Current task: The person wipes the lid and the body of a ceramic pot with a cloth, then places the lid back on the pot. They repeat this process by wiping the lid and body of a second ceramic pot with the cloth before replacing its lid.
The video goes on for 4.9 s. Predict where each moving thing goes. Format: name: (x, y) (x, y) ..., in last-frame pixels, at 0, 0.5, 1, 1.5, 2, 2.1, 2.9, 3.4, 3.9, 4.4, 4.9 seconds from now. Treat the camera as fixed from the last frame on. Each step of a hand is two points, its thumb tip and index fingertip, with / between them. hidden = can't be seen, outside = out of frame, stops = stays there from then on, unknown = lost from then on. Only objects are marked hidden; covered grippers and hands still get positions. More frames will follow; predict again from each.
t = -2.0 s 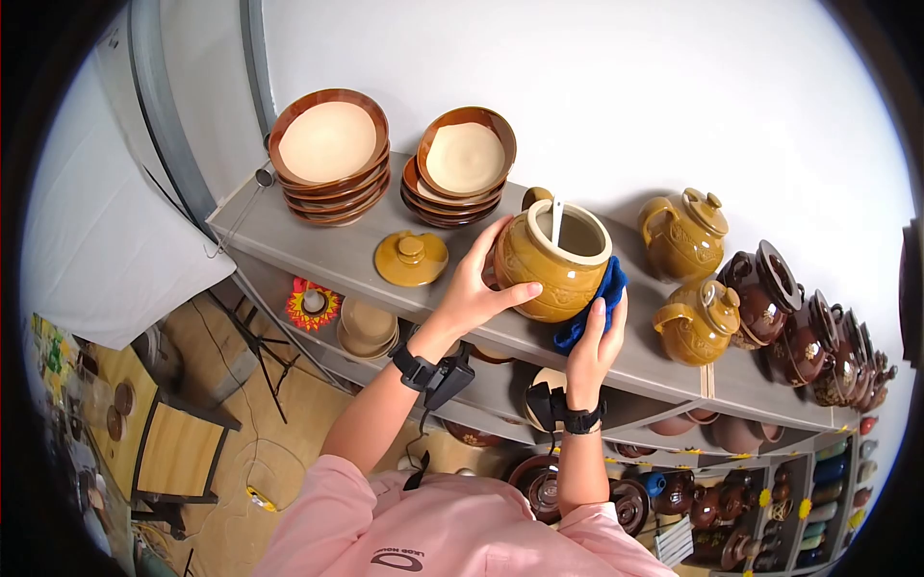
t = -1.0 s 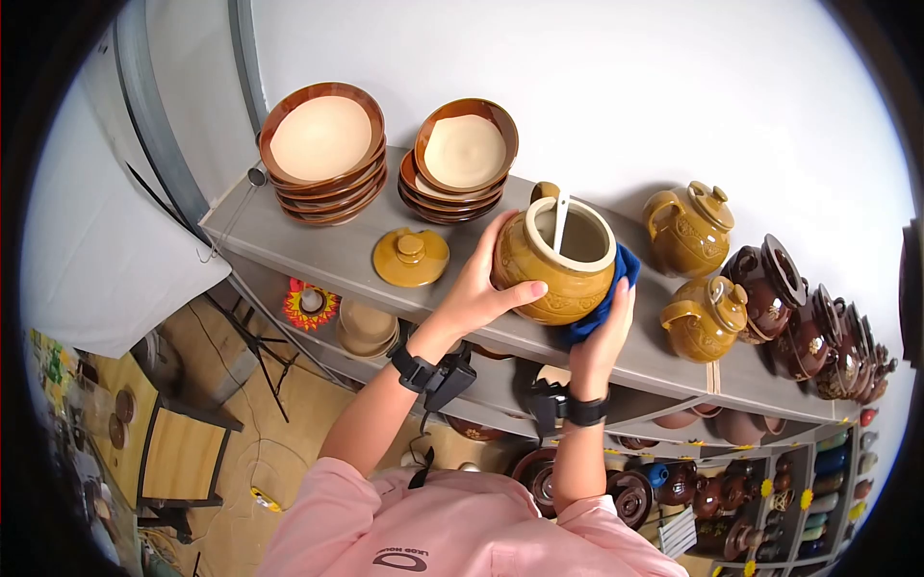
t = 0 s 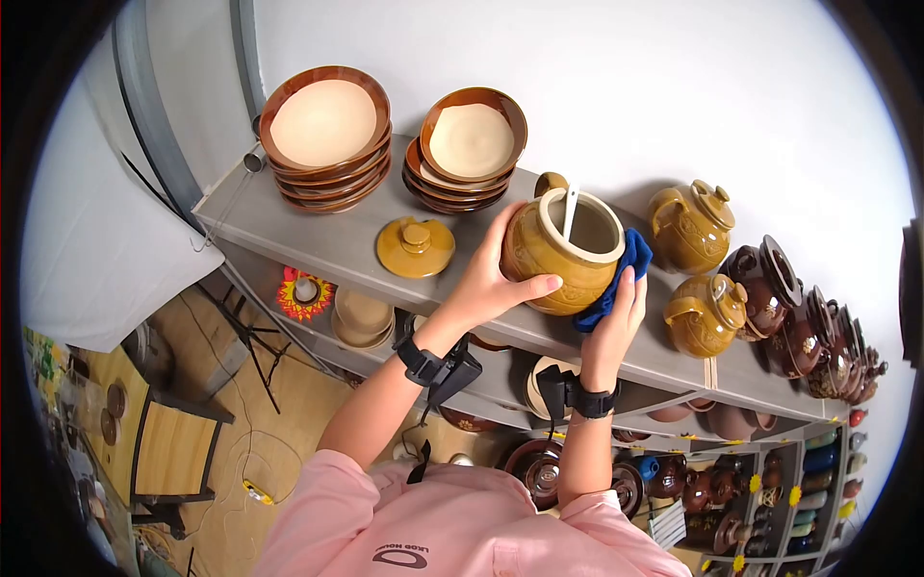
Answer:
blue cloth: (622, 273) (613, 296) (612, 288) (607, 290) (586, 275) (594, 271) (596, 296) (613, 279) (604, 291) (609, 279) (613, 278)
white spoon: (569, 213) (575, 212) (579, 211) (579, 213) (582, 215) (582, 216) (582, 216) (582, 215) (585, 216) (594, 223) (594, 224)
left hand: (558, 282)/(526, 203) (547, 270)/(517, 205) (526, 245)/(510, 198) (534, 250)/(511, 195) (556, 288)/(516, 193) (556, 288)/(518, 193) unknown
right hand: (630, 268)/(625, 245) (632, 271)/(613, 253) (627, 276)/(617, 252) (615, 282)/(620, 254) (555, 304)/(562, 261) (560, 300)/(572, 254) (601, 290)/(615, 259) (625, 260)/(604, 240) (625, 268)/(609, 249) (594, 285)/(622, 247) (620, 273)/(623, 240)

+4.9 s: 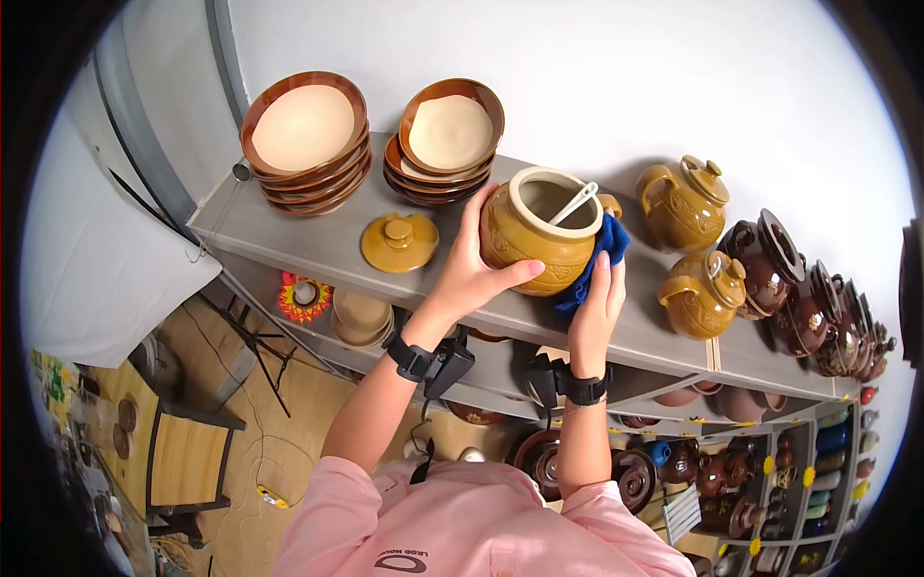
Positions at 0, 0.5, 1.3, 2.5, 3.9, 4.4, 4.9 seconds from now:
blue cloth: (599, 260) (582, 289) (593, 278) (598, 228) (591, 282) (656, 361) (744, 340)
right hand: (605, 255)/(607, 220) (601, 263)/(589, 250) (606, 262)/(599, 239) (604, 211)/(606, 206) (622, 249)/(609, 238) (685, 337)/(674, 328) (762, 336)/(769, 330)

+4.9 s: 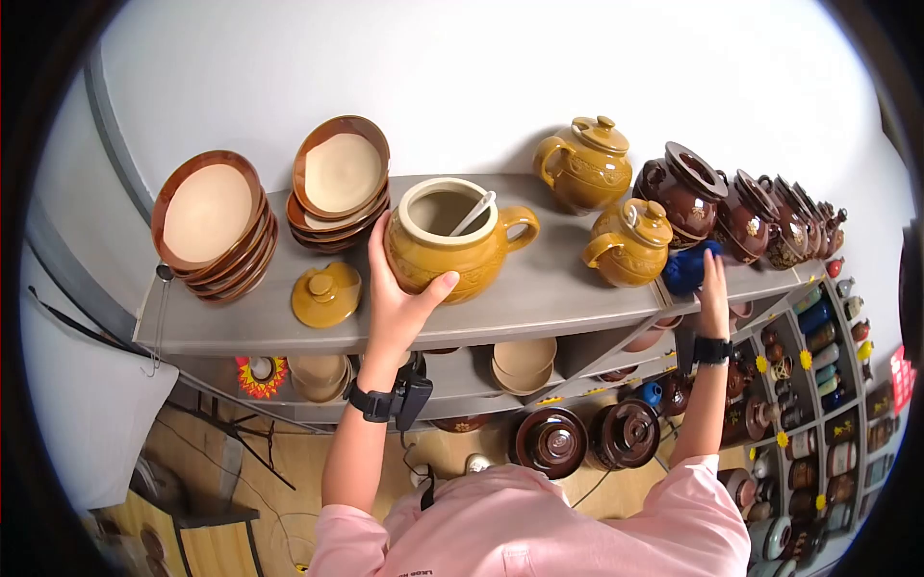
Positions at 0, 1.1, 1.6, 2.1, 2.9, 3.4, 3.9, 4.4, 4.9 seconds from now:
mustard ceramic lid: (325, 293) (325, 293) (325, 293) (325, 293) (328, 292) (401, 213) (461, 202) (457, 206) (446, 205)
left hand: (457, 272)/(390, 212) (454, 286)/(378, 219) (357, 282)/(320, 262) (337, 298)/(303, 306) (329, 284)/(305, 276) (408, 201)/(384, 177) (470, 194)/(453, 169) (466, 197)/(447, 176) (463, 255)/(393, 176)
right hand: (703, 259)/(709, 250) (540, 304)/(550, 270) (521, 243)/(544, 197) (517, 250)/(538, 202) stops

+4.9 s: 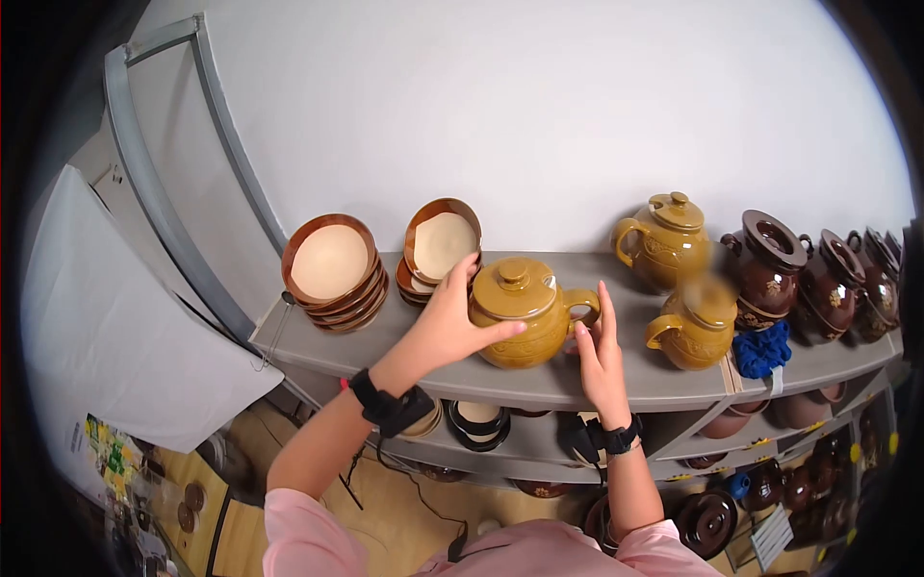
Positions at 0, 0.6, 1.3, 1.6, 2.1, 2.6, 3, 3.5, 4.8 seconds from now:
mustard ceramic pot: (518, 320) (538, 314) (595, 303) (593, 297) (596, 292) (586, 291) (587, 292) (585, 291) (570, 266)
mustard ceramic lid: (514, 284) (546, 273) (601, 267) (601, 261) (605, 259) (589, 256) (589, 256) (589, 255) (572, 229)
left hand: (519, 327)/(473, 256) (524, 317)/(495, 275) (554, 270)/(557, 259) (550, 256)/(562, 249) (556, 246)/(571, 244) (544, 250)/(559, 248) (547, 268)/(547, 260) (567, 311)/(581, 319) (533, 249)/(522, 274)
right hand: (578, 327)/(600, 287) (606, 336)/(596, 335) (607, 357)/(611, 344) (580, 356)/(592, 334) (552, 363)/(579, 330) (546, 364)/(574, 329) (551, 376)/(578, 332) (603, 373)/(617, 344) (593, 393)/(598, 375)

